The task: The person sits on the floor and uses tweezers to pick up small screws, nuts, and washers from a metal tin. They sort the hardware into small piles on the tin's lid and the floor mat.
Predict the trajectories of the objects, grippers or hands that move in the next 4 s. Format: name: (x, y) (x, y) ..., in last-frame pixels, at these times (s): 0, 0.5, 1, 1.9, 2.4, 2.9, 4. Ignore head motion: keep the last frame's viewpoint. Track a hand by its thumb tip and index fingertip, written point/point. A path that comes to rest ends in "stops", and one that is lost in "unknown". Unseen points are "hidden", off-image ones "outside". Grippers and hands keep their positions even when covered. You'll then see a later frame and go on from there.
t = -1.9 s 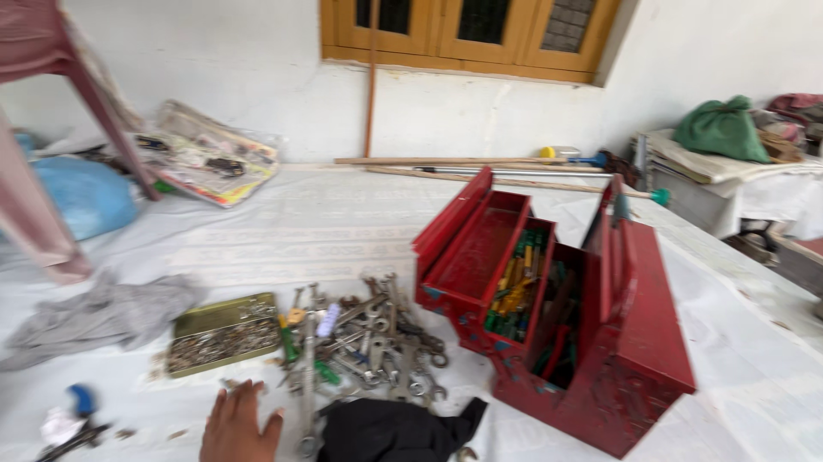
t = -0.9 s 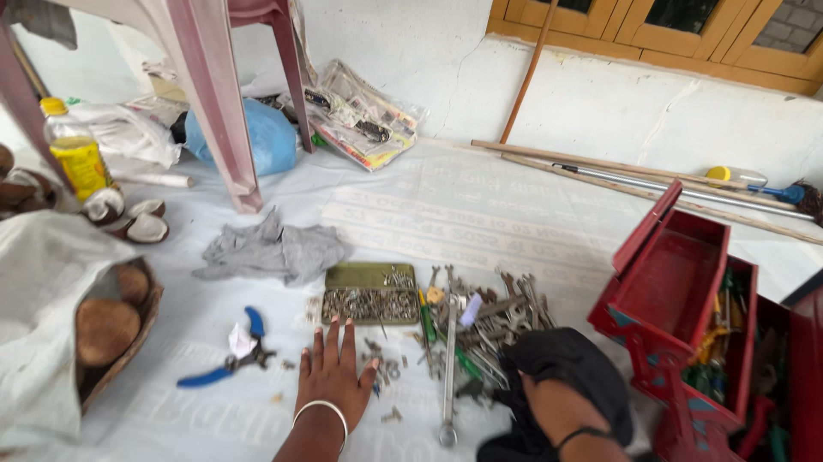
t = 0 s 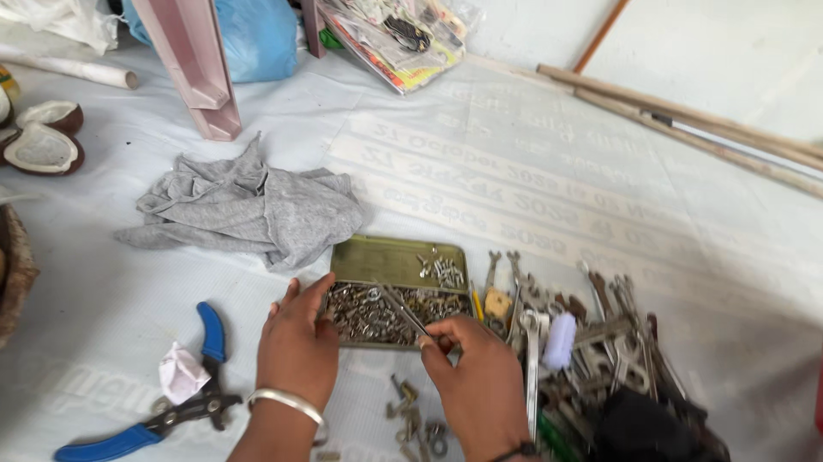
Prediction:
metal tweezers: (409, 316) (455, 315) (459, 319) (424, 320) (400, 327) (473, 310) (493, 257)
left hand: (325, 324)/(331, 281) (318, 339)/(329, 292) (322, 362)/(329, 315) (308, 357)/(313, 317) (301, 341)/(307, 318) (300, 345)/(306, 324) (287, 348)/(298, 328)
right hand: (434, 339)/(442, 332) (484, 311)/(483, 306) (467, 318)/(468, 308) (422, 323)/(422, 314) (406, 336)/(406, 327) (470, 297)/(475, 291) (488, 266)/(494, 260)

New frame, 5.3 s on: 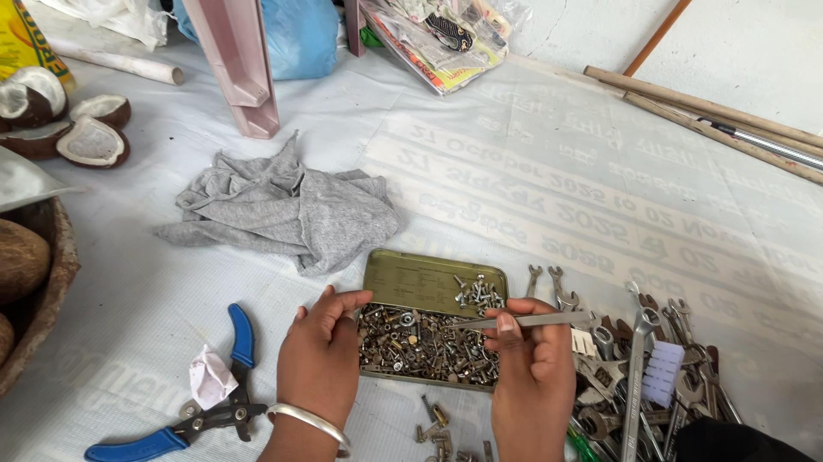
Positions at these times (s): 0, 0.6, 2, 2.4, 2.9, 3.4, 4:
metal tweezers: (525, 321) (545, 321) (439, 341) (451, 336) (445, 346) (449, 347) (452, 349)
left hand: (344, 317)/(365, 299) (366, 315)/(384, 295) (337, 297)/(358, 284) stops
right hand: (499, 319)/(502, 307) (535, 317)/(532, 306) (441, 339)/(443, 324) (449, 334)/(452, 320) (438, 351)/(439, 338) (440, 352)/(443, 345) (433, 363)/(432, 355)

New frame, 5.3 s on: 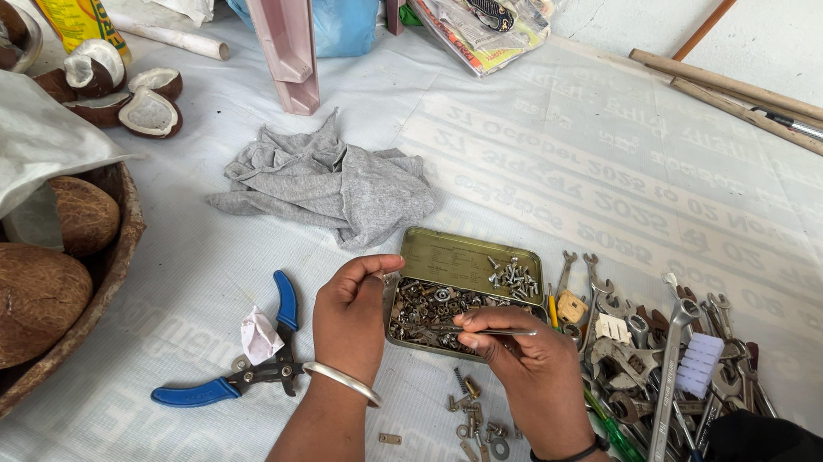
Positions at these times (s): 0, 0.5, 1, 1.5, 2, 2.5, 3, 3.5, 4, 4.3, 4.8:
metal tweezers: (482, 331) (529, 302) (532, 293) (519, 295) (486, 315) (478, 321) (481, 321) (479, 325) (482, 336) (489, 326) (510, 318)
small silver screw: hidden (460, 286) (453, 265) stops
left hand: (375, 278)/(399, 264) (389, 283)/(406, 266) (395, 286)/(412, 264) (398, 284)/(415, 262) (395, 280)/(415, 262) stops
right hand: (477, 336)/(472, 323) (508, 306)/(513, 294) (516, 298)/(516, 280) (518, 298)/(514, 287) (490, 311)/(486, 306) (478, 316)/(475, 311) (477, 321)/(475, 315) (476, 324)/(474, 322) (460, 346)/(467, 328) (469, 335)/(475, 323) (492, 323)/(502, 305)

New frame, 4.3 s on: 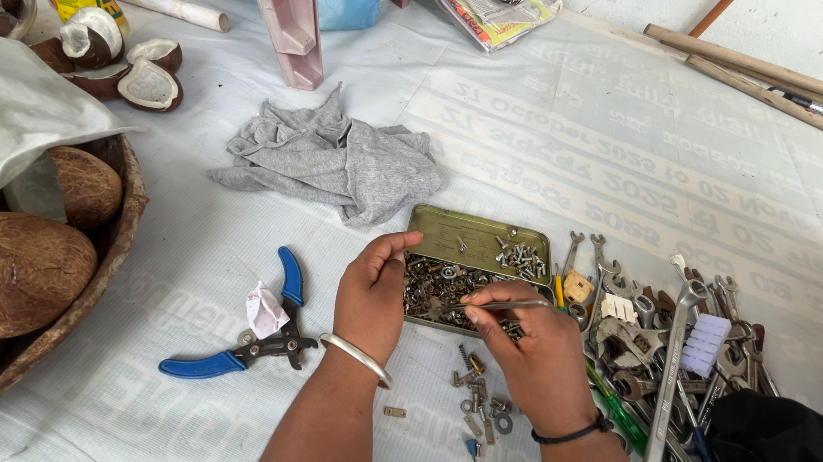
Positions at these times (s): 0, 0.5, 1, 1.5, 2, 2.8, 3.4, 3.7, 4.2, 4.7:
metal tweezers: (495, 305) (517, 298) (513, 294) (491, 303) (511, 292) (499, 302) (498, 307) (501, 300) (517, 292) (503, 290)
right hand: (475, 315)/(481, 302) (498, 303)/(509, 285) (481, 306)/(483, 289) (468, 315)/(471, 299) (484, 301)/(485, 291) (477, 313)/(476, 302) (472, 318)/(475, 304) (476, 312)/(479, 300) (494, 298)/(501, 283) (483, 298)/(498, 283)

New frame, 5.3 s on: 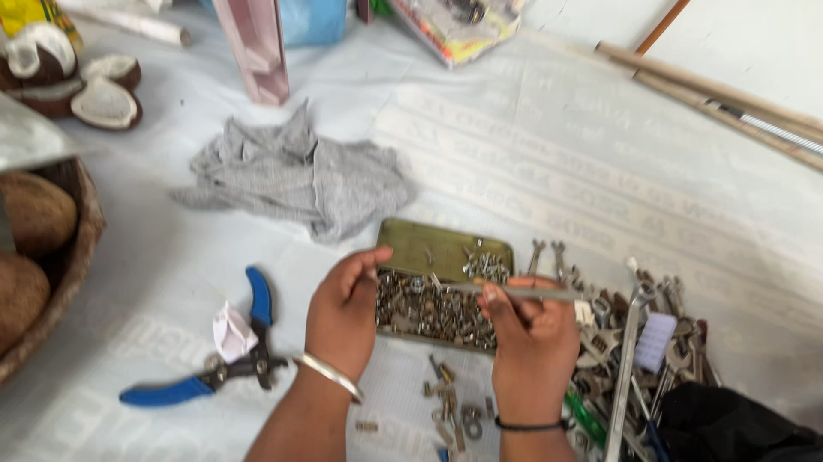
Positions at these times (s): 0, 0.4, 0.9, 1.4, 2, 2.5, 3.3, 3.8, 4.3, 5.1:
metal tweezers: (508, 291) (471, 255) (467, 245) (529, 328) (460, 315) (381, 296) (377, 286) stops
left hand: (370, 286)/(386, 260) (366, 286)/(379, 256) (356, 278)/(368, 249) (360, 278)/(375, 246) (443, 314)/(445, 308) (353, 250)/(367, 262) (343, 248)/(361, 260) (348, 248)/(364, 262) (346, 248)/(362, 262) (339, 248)/(356, 260)
right hand: (489, 292)/(506, 281) (465, 260)/(481, 253) (467, 260)/(478, 251) (511, 312)/(507, 293) (450, 347)/(448, 325) (456, 349)/(443, 361) (435, 395)/(421, 370) (430, 399)/(426, 383) (422, 385)/(414, 376) (389, 420)/(391, 408)

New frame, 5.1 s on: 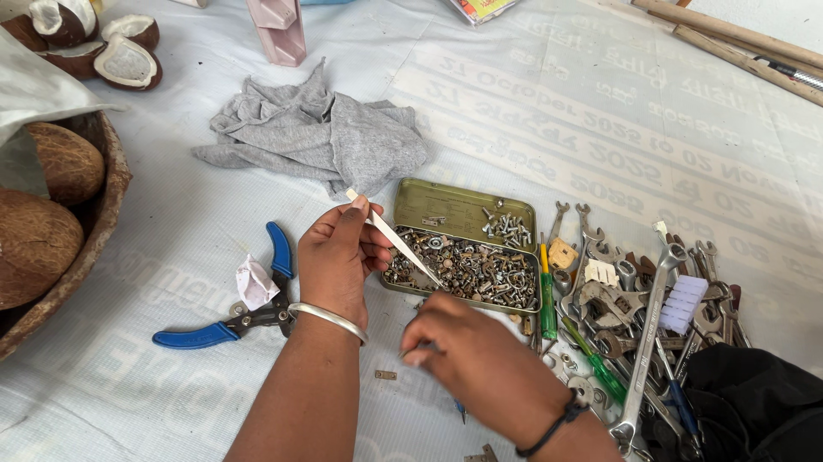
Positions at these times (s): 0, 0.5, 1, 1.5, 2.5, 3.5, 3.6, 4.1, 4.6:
small flat metal plate: (386, 375) (380, 382) (552, 319) hidden hidden hidden hidden hidden hidden
right hand: (411, 361)/(413, 351) (392, 388)/(399, 382) (538, 317)/(520, 309) (504, 358)/(519, 363) (473, 365)/(486, 351) (455, 387)/(465, 385) (457, 395)/(466, 390) (478, 453)/(490, 432) (462, 444)/(468, 426)

